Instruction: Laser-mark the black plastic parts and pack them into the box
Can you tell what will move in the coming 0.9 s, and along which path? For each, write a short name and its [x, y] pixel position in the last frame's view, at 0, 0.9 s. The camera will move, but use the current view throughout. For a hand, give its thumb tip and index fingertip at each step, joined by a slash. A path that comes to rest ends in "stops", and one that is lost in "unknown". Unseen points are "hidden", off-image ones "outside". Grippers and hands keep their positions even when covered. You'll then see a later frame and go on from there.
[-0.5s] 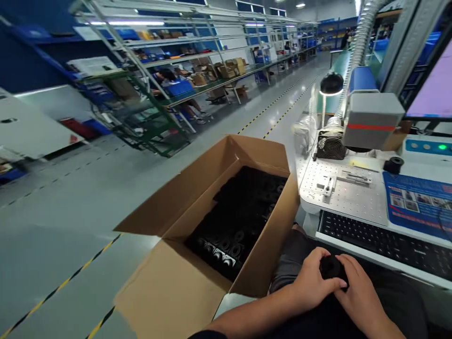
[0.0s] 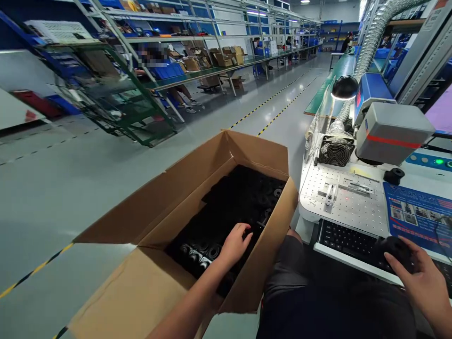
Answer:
black plastic part: [395, 251] [344, 187]
left hand: [250, 233]/[249, 230] [254, 217]/[253, 212]
right hand: [385, 253]/[397, 238] [342, 193]/[345, 180]

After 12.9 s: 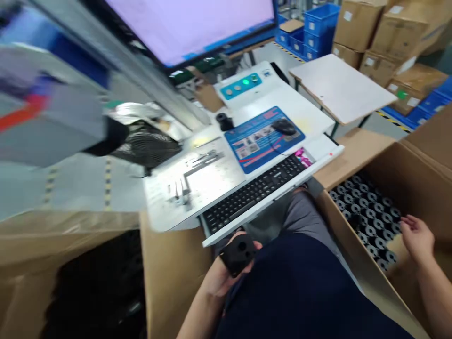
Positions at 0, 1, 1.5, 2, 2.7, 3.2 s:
black plastic part: [238, 254] hidden hidden [274, 241] [185, 179] [181, 179]
left hand: [242, 247]/[245, 238] [107, 330]/[120, 325] [119, 318]/[111, 321] [125, 309]/[120, 311] [110, 314]/[111, 312] [105, 314]/[116, 308]

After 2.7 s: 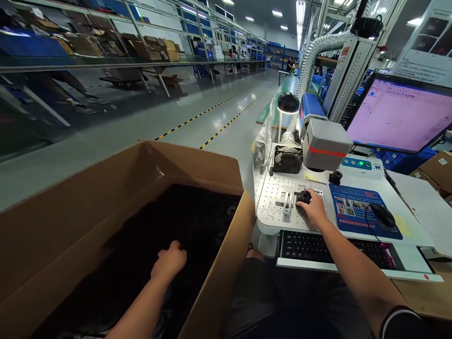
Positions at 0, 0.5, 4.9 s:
black plastic part: [304, 198] [302, 196] outside
right hand: [299, 202]/[305, 190] [298, 201]/[308, 188] outside

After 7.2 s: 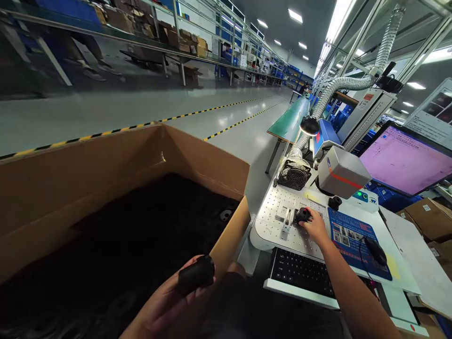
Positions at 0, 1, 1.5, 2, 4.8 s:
black plastic part: [303, 216] [303, 216] [307, 217] [307, 217] outside
left hand: [198, 272]/[204, 255] [208, 272]/[211, 259] [203, 275]/[211, 256] [206, 267]/[210, 251] unknown
right hand: [302, 222]/[304, 208] [305, 228]/[313, 218] [321, 295]/[320, 275] [317, 293]/[316, 270] outside

